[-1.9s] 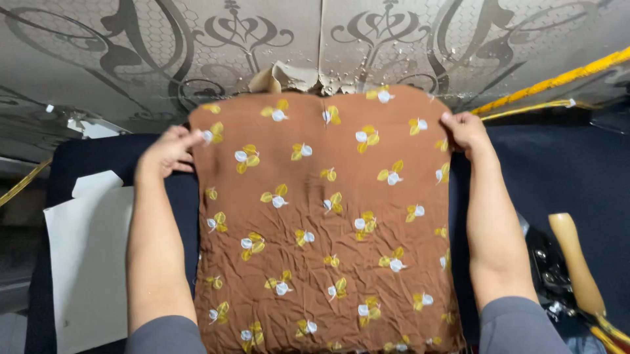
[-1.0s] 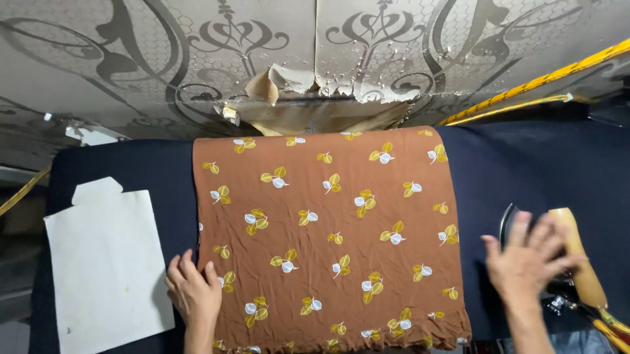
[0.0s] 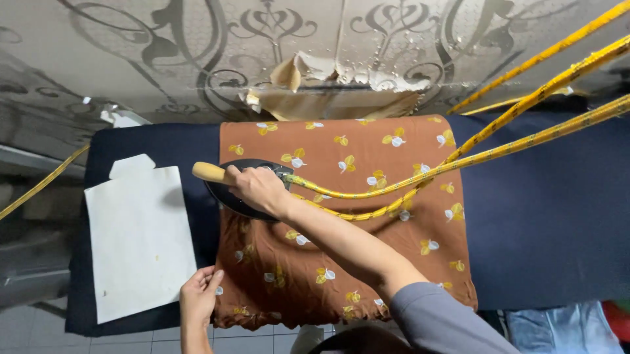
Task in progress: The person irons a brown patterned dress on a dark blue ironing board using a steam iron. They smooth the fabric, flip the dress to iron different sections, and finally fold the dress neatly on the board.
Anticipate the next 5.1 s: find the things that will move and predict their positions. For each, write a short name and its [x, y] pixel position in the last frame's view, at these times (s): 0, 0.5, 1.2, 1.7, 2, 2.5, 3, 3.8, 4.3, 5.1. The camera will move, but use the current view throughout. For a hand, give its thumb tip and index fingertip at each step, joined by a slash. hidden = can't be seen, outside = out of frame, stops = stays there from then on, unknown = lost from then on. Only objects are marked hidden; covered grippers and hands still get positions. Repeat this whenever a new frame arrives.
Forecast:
brown leaf-patterned dress: [345, 226] [340, 219] [346, 211] [346, 211] [346, 211] [347, 204] [340, 202] [344, 211] [348, 204] [337, 210]
black steam iron with wooden handle and yellow hoses: [248, 187] [468, 171] [260, 242] [530, 203] [565, 206] [565, 206] [565, 206] [545, 208] [432, 153] [385, 155]
left hand: [221, 272]/[220, 269] [223, 284]/[223, 281] [177, 258]/[156, 255] [227, 266]/[194, 243] [231, 235]/[209, 228] [190, 156]/[195, 154] [207, 110]/[201, 102] [334, 301]/[332, 253] [217, 246]/[209, 250] [204, 247]/[203, 246]
right hand: [234, 188]/[238, 175] [475, 157]/[489, 158] [253, 243]/[253, 225] [521, 211]/[563, 195] [506, 181]/[543, 176] [477, 129]/[474, 130] [447, 93]/[451, 88] [553, 206]/[584, 197] [436, 149]/[439, 133] [377, 155]/[380, 138]

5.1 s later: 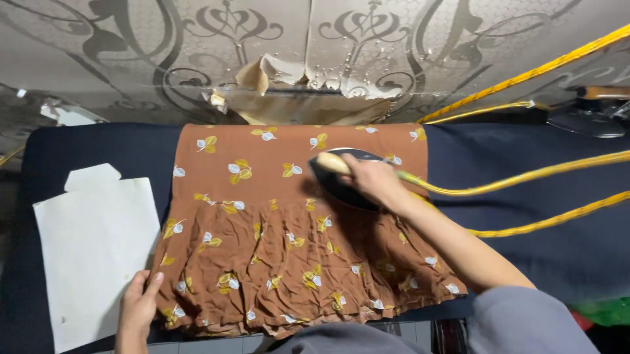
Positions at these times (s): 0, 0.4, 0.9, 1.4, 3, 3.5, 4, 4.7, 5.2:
brown leaf-patterned dress: [305, 226] [303, 226] [314, 219] [303, 225] [313, 199] [314, 197] [307, 202] [293, 180] [300, 196]
black steam iron with wooden handle and yellow hoses: [349, 179] [433, 180] [207, 217] [464, 227] [526, 243] hidden hidden [183, 225] [206, 176]
white cardboard folding template: [98, 258] [98, 258] [98, 258] [98, 258] [98, 258] [98, 258] [98, 258] [77, 252] [83, 244]
left hand: [161, 271]/[160, 270] [154, 271]/[159, 269] [155, 280]/[159, 278] [231, 263]/[206, 257] [337, 250]/[309, 220] [278, 251]/[249, 242] [194, 264]/[184, 274] [111, 258]/[103, 256] [151, 232]/[147, 240]
right hand: [344, 175]/[346, 158] [432, 165]/[439, 152] [185, 224]/[185, 205] [466, 225]/[472, 200] [392, 228]/[398, 201] unknown

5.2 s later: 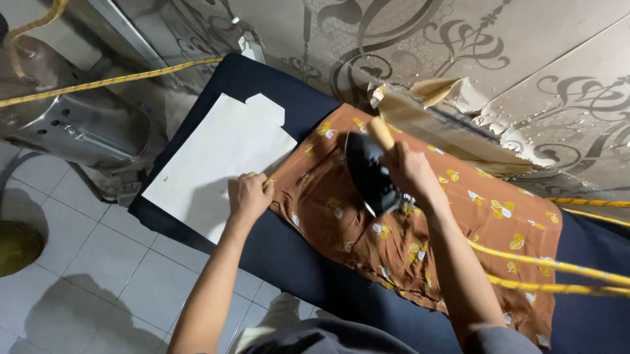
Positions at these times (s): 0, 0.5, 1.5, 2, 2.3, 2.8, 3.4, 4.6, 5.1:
brown leaf-patterned dress: [413, 226] [411, 213] stops
black steam iron with wooden handle and yellow hoses: [376, 169] [285, 234] [305, 195] [379, 248] [416, 249] [453, 280] [500, 218] outside outside
white cardboard folding template: [222, 162] [179, 171] [171, 169] [238, 175] stops
left hand: [271, 182]/[264, 187] [212, 183]/[171, 163] [137, 157]/[131, 179] [264, 166]/[246, 156] [345, 254]/[332, 226] [329, 268]/[315, 257] [385, 320]/[375, 285] outside outside
right hand: [380, 160]/[392, 158] [284, 219]/[292, 204] [308, 183]/[311, 171] [352, 243]/[361, 227] [394, 224]/[394, 214] [421, 257]/[414, 249] [473, 206]/[485, 196] [508, 344]/[509, 316] [566, 282]/[565, 267]

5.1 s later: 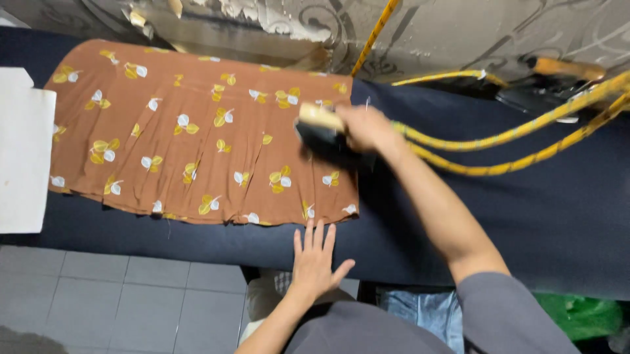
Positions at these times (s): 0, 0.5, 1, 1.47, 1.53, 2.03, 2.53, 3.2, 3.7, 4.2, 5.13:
brown leaf-patterned dress: [207, 136] [207, 136] [210, 139] [212, 142] [212, 142] [212, 142] [212, 142] [211, 152] [232, 213] [199, 219] [232, 200]
black steam iron with wooden handle and yellow hoses: [333, 136] [345, 209] [313, 215] [272, 108] [269, 108] [226, 198] [148, 222] [456, 232] [442, 231] stops
left hand: [350, 262]/[330, 225] [243, 206]/[223, 208] [223, 210]/[214, 213] [261, 236]/[236, 212] [261, 238]/[235, 214] [190, 235]/[167, 210] [157, 280]/[140, 255] [205, 232]/[194, 214] [174, 350]/[180, 347] unknown
right hand: [350, 135]/[343, 122] [356, 199]/[354, 187] [328, 208]/[318, 202] [277, 105]/[279, 87] [270, 103]/[267, 85] [239, 187]/[239, 173] [152, 223]/[151, 207] [454, 238]/[485, 234] [357, 130]/[349, 149] [193, 196]/[159, 175] outside

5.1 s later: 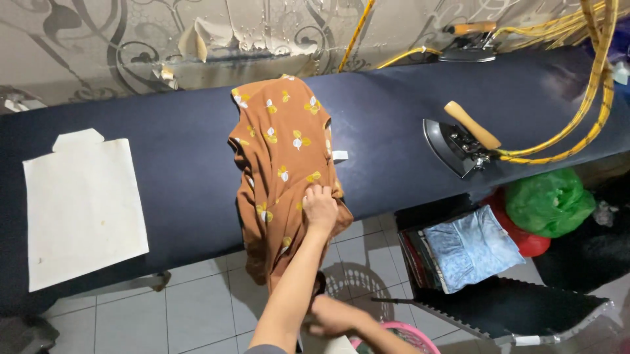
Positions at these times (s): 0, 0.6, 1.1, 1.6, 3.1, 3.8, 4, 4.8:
brown leaf-patterned dress: [285, 177] [271, 263] [309, 298] [292, 290] [278, 162] [280, 164] [283, 158] [281, 139]
left hand: [334, 195]/[326, 191] [173, 333]/[165, 314] outside/[129, 344] outside [196, 138]/[172, 114] [275, 112]/[268, 104] [274, 108]/[266, 113] [374, 122]/[381, 94]
right hand: [315, 322]/[300, 315] [379, 273]/[374, 276] [473, 276]/[468, 260] [540, 145]/[530, 137] [392, 111]/[405, 108] [389, 130]/[405, 127] [388, 131]/[397, 132] [471, 142]/[481, 130]

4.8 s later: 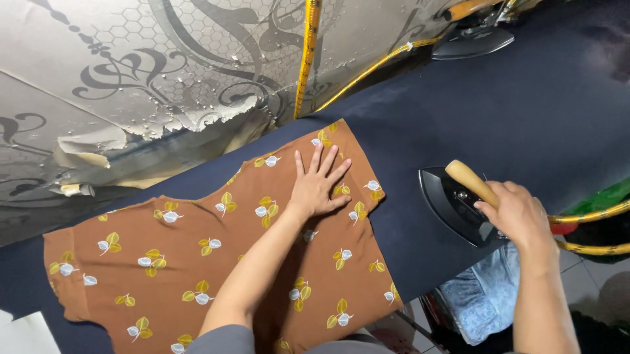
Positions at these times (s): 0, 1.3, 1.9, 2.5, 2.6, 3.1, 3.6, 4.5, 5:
brown leaf-patterned dress: [231, 256] [249, 261] [255, 281] [251, 285] [241, 283] [222, 284] [209, 280] [236, 274] [238, 271]
black steam iron with wooden handle and yellow hoses: [463, 202] [361, 192] [229, 230] [116, 263] [102, 268] [34, 293] [15, 299] [193, 285] [50, 296]
white cardboard folding template: [25, 336] [25, 336] [25, 336] [25, 336] [25, 336] [25, 336] outside stops
left hand: [347, 197]/[350, 158] [87, 245]/[72, 259] [56, 267]/[56, 270] [74, 278]/[54, 273] [79, 289]/[42, 271] [82, 297]/[26, 280] [56, 321]/[40, 318] [96, 321]/[88, 329] [82, 330]/[80, 338]
right hand: [476, 204]/[490, 183] [382, 192]/[371, 181] [244, 214]/[247, 206] [135, 233]/[139, 233] [129, 240]/[130, 237] [56, 263]/[59, 258] [36, 270]/[34, 266] [215, 269]/[215, 244] [71, 277]/[76, 261]

